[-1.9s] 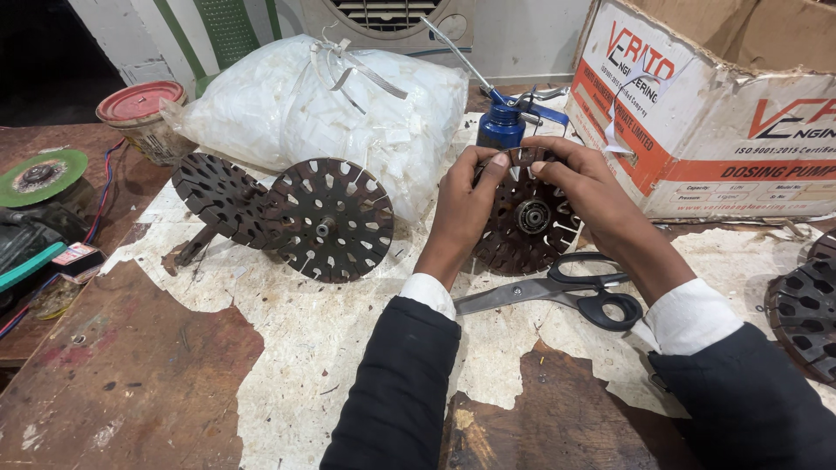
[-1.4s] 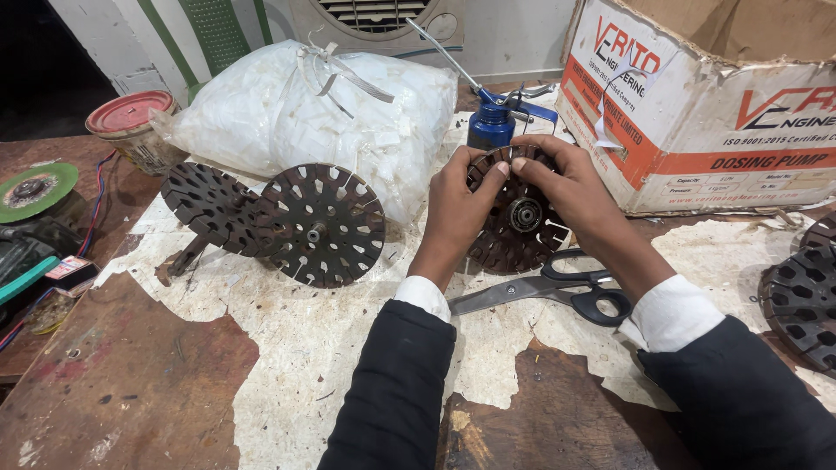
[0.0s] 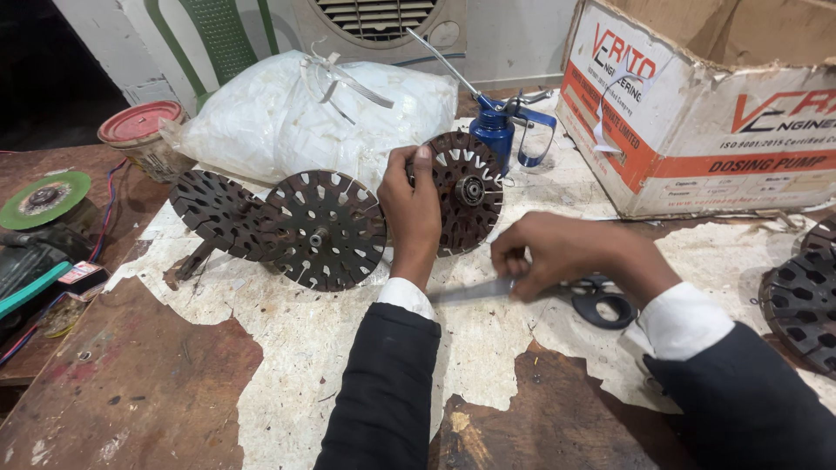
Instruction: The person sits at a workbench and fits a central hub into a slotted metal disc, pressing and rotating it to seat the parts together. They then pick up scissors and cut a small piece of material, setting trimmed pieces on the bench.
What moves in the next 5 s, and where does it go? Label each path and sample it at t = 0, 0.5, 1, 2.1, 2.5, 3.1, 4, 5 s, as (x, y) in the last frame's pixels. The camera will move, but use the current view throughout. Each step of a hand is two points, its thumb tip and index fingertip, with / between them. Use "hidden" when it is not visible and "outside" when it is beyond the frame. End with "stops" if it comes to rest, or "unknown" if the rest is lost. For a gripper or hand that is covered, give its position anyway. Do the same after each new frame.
large black-handled scissors: (546, 289) (620, 211) (587, 177) (584, 202) (609, 175) (620, 162) (600, 174) (578, 210)
right hand: (523, 298)/(518, 278) (558, 204)/(533, 186) (501, 166)/(515, 162) (474, 167)/(486, 179) (473, 154)/(496, 174) (471, 151)/(504, 167) (458, 160)/(481, 160) (486, 173)/(499, 203)

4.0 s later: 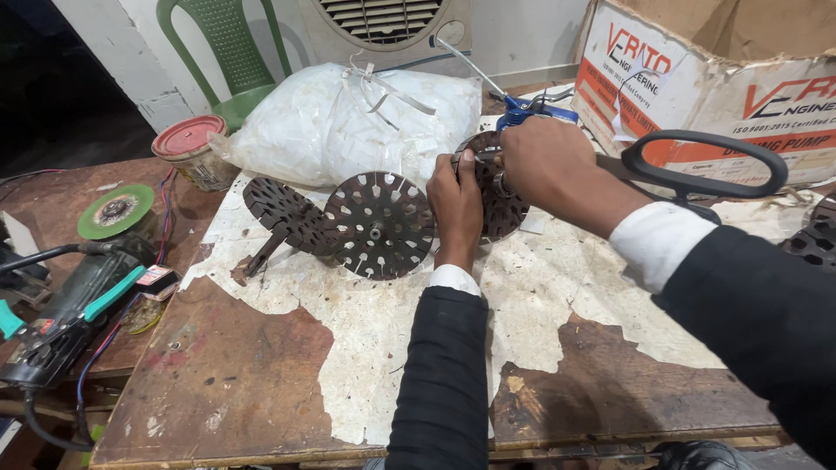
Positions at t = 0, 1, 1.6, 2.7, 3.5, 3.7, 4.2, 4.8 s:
slotted metal disc with bearing hub: (492, 185) (495, 187) (497, 189) (496, 190) (514, 198) (515, 198) (517, 197) (519, 192)
large black-handled scissors: (634, 168) (613, 202) (602, 213) hidden (676, 250) stops
left hand: (467, 145)/(465, 165) (479, 156)/(471, 164) (471, 151)/(471, 170) (488, 162)/(472, 164) (498, 166)/(489, 169) (498, 166)/(489, 168) (473, 158)/(485, 162) (480, 161)/(505, 166)
right hand: (502, 163)/(521, 162) (528, 173)/(541, 198) (512, 170)/(534, 197) (554, 193)/(574, 188) (510, 164)/(515, 154) (508, 165)/(515, 152) (518, 155)/(523, 144) (515, 163)/(523, 150)

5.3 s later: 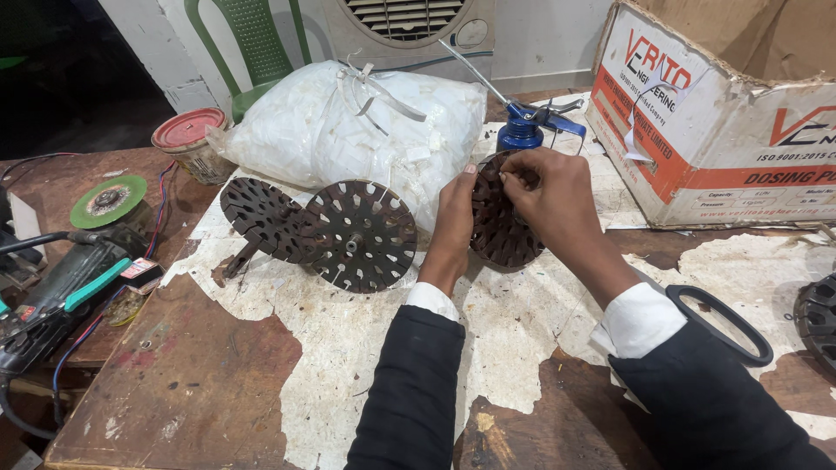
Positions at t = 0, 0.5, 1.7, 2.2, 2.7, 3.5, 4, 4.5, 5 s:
left hand: (469, 168)/(494, 176) (471, 170)/(496, 181) (488, 187)/(493, 171) stops
right hand: (506, 178)/(507, 165) (511, 175)/(512, 168) (503, 198)/(510, 188) (512, 177)/(517, 178) (512, 179)/(521, 184) (511, 181)/(526, 163) (519, 185)/(524, 168) (565, 159)/(565, 157) (521, 185)/(513, 175)

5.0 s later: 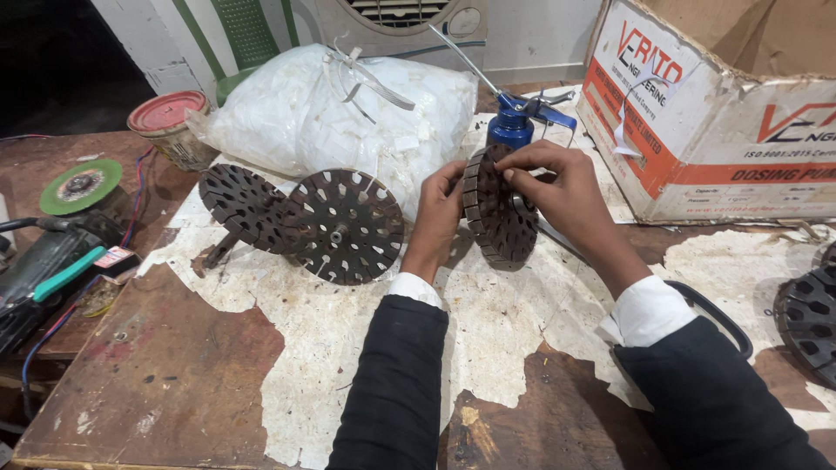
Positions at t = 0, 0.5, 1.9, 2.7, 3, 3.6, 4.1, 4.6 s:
left hand: (474, 173)/(485, 168) (474, 174)/(486, 167) (446, 160)/(456, 162) (478, 141)/(491, 136) (473, 151)/(488, 138) (472, 180)/(486, 143) (471, 169)/(459, 128) (466, 166)/(442, 135)
right hand: (509, 176)/(501, 166) (517, 176)/(500, 163) (505, 196)/(488, 177) (488, 151)/(490, 137) (599, 77)/(610, 78) (762, 87)/(788, 57) (548, 222)/(554, 210) (538, 249)/(530, 219)

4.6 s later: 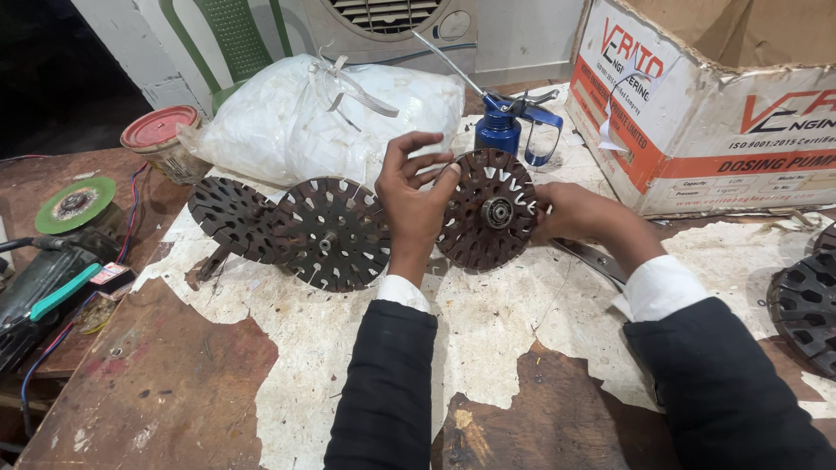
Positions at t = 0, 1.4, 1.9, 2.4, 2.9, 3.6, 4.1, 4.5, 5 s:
slotted metal disc with bearing hub: (486, 210) (496, 206) (496, 206) (496, 206) (496, 206) (496, 206) (496, 206) (496, 206) (502, 196)
left hand: (455, 168)/(430, 139) (490, 160)/(479, 141) (476, 150)/(473, 146) (482, 155)/(482, 152) (477, 160)/(474, 163) (487, 154)/(485, 133) (481, 159)/(481, 153) (478, 163)/(483, 161) (484, 158)/(477, 129)
right hand: (532, 248)/(523, 218) (505, 153)/(498, 146) (493, 155)/(487, 139) (500, 153)/(498, 152) (497, 177)/(489, 146) (502, 180)/(494, 147) (496, 186)/(482, 151) (498, 185)/(489, 162) (506, 158)/(505, 148)

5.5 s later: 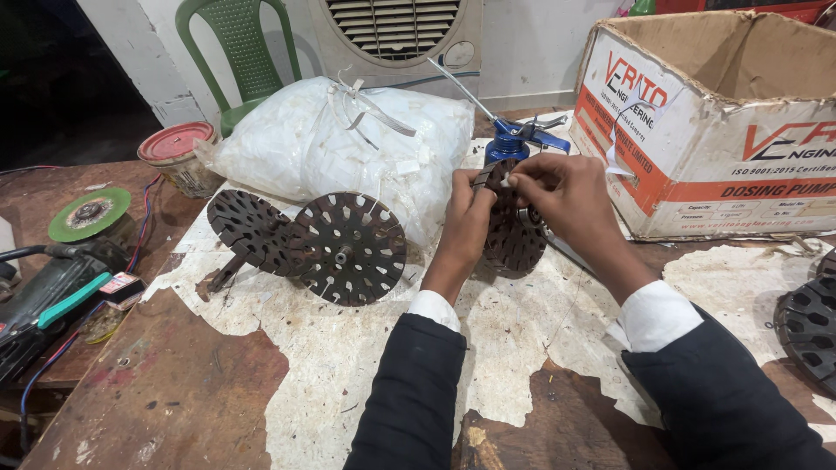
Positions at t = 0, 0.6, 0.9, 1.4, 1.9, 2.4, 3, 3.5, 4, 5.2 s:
small white insulation paper piece: (508, 180) (502, 186) (548, 157) (506, 185) (501, 187) (502, 186) (498, 193) (512, 194) (508, 191) (506, 189)
left hand: (489, 189)/(486, 179) (483, 193)/(480, 189) (480, 180)/(491, 176) (476, 180)/(498, 181) (471, 184)/(493, 184) (473, 184)/(493, 185) (473, 184)/(493, 186) (509, 192)/(495, 180) stops
right hand: (515, 178)/(514, 171) (509, 186)/(508, 178) (547, 156)/(545, 156) (513, 183)/(516, 178) (507, 187)/(508, 178) (507, 183)/(511, 178) (499, 192)/(509, 185) (503, 245)/(493, 159) (504, 244)/(493, 167) (493, 227)/(492, 170)

